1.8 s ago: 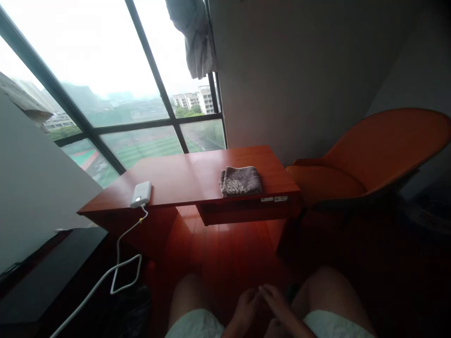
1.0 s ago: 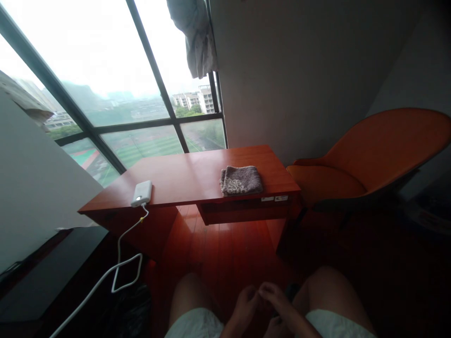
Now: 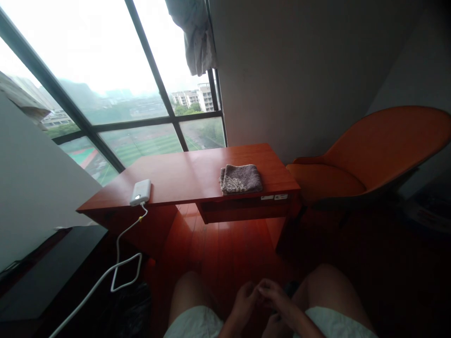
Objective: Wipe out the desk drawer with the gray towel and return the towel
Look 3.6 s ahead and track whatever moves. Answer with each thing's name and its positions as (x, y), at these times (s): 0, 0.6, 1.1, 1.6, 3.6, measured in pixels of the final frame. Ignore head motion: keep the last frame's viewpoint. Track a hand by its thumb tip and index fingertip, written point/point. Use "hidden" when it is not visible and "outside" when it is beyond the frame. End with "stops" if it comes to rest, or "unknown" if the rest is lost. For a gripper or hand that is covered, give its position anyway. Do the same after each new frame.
left hand: (261, 286)/(258, 295) (258, 283)/(259, 294) (260, 286)/(265, 293) (259, 286)/(263, 299) (254, 198)/(252, 176)

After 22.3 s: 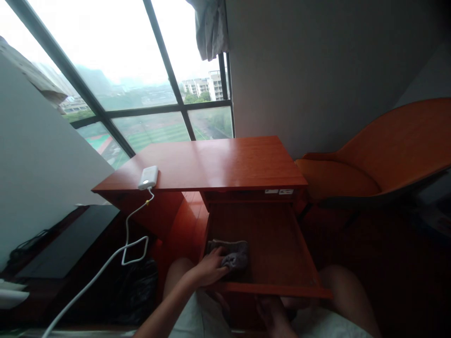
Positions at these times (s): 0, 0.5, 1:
gray towel: (228, 255) (239, 265) (283, 263)
left hand: (230, 271)/(232, 268) (245, 278)/(244, 277) (301, 287)/(295, 279)
right hand: (260, 294)/(266, 293) (259, 295)/(264, 293) (271, 285)/(267, 284)

